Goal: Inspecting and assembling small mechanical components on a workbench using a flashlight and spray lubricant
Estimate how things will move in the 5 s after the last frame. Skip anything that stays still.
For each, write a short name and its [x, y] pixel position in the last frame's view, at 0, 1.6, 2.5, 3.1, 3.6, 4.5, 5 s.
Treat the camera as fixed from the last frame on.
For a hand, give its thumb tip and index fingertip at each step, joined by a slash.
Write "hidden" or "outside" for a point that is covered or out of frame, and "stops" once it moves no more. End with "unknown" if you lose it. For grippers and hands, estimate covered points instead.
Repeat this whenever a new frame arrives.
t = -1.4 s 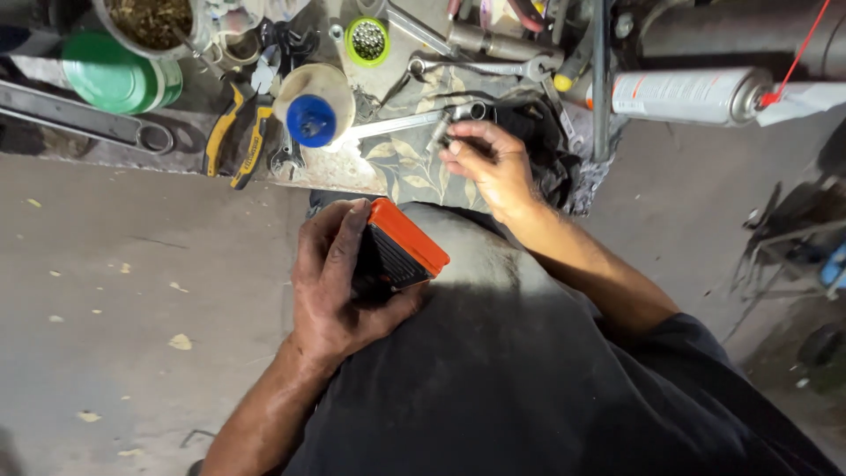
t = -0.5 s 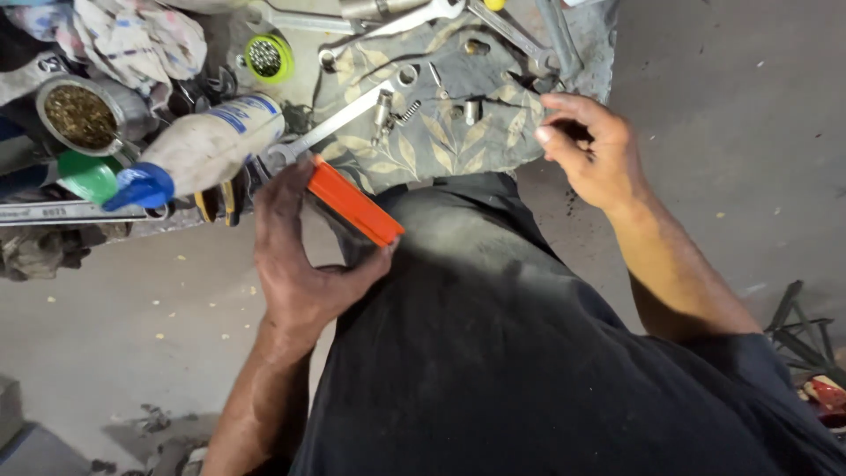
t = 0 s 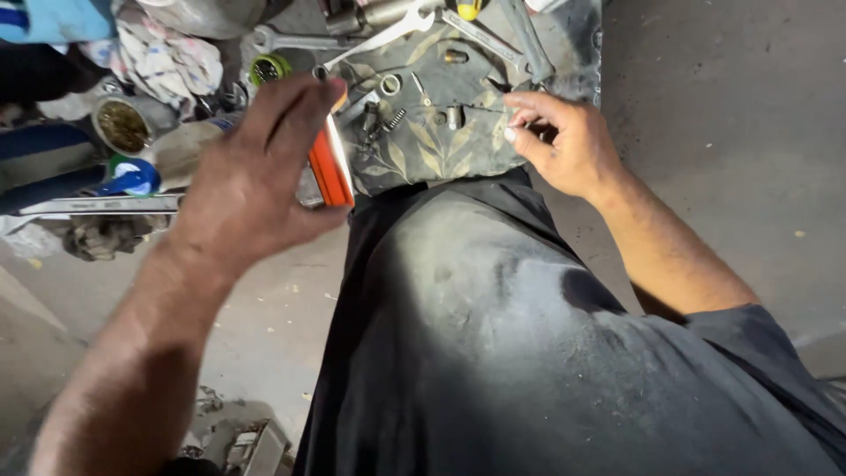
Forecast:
orange and black work light: [328, 161] outside stops
small hollow steel sleeve: [455, 118] [462, 127] [467, 133] [490, 137] [565, 136] [644, 306] [613, 309]
right hand: [510, 133]/[505, 97] [453, 134]/[464, 123] [477, 146]/[484, 119] [498, 153]/[501, 126] [557, 151]/[573, 123] [635, 316]/[681, 305] [607, 326]/[650, 301]

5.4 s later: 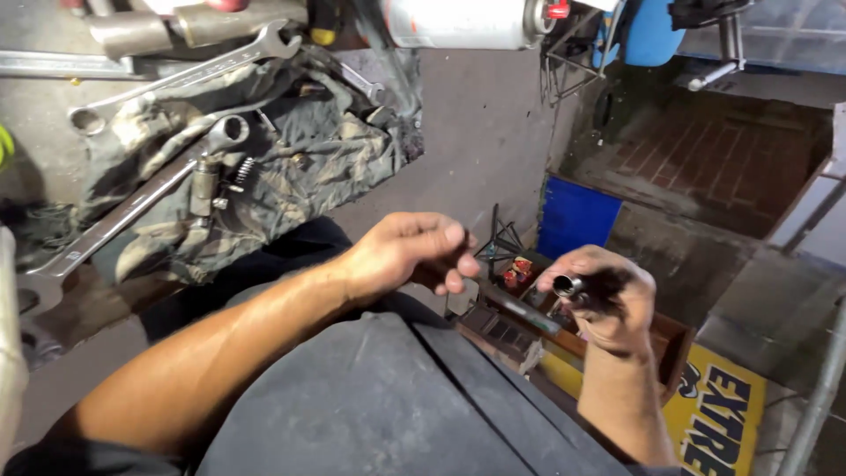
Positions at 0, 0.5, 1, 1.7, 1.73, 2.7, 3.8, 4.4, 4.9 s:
small hollow steel sleeve: [568, 284] [520, 258] [509, 208] [425, 207] [423, 215] [412, 326] [400, 369] [507, 403] [556, 429]
left hand: [458, 234]/[469, 245] [388, 236]/[384, 217] [347, 293]/[302, 239] outside outside unknown
right hand: [565, 306]/[568, 270] [522, 276]/[525, 251] [514, 220]/[512, 198] [442, 215]/[423, 198] [438, 223]/[421, 206] [427, 331]/[414, 320] [415, 366]/[397, 355] [518, 402]/[509, 393] [555, 432]/[561, 421]

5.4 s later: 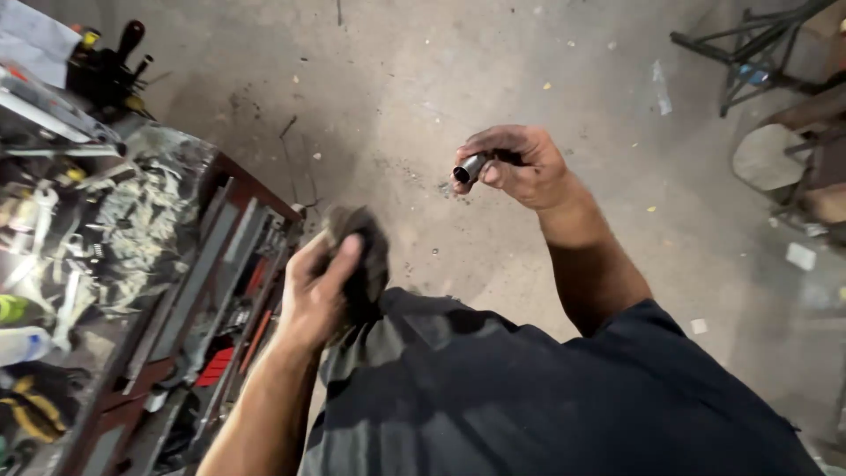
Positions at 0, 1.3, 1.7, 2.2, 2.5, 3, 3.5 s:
small hollow steel sleeve: [468, 171] [308, 192] [305, 191] [278, 190] [284, 195] [247, 196] [234, 208]
dirty olive-brown rag: [357, 262] [44, 373] [78, 312] outside outside outside outside
left hand: [362, 236]/[366, 247] [268, 235]/[276, 215] [194, 219]/[208, 218] [171, 250]/[190, 235] [121, 284]/[134, 257] [125, 253]/[112, 248] [159, 266]/[164, 240]
right hand: [483, 180]/[461, 153] [301, 203]/[298, 171] [315, 177]/[291, 183] [280, 186]/[268, 171] [287, 194]/[272, 178] [247, 209]/[243, 178] [234, 217]/[228, 188]

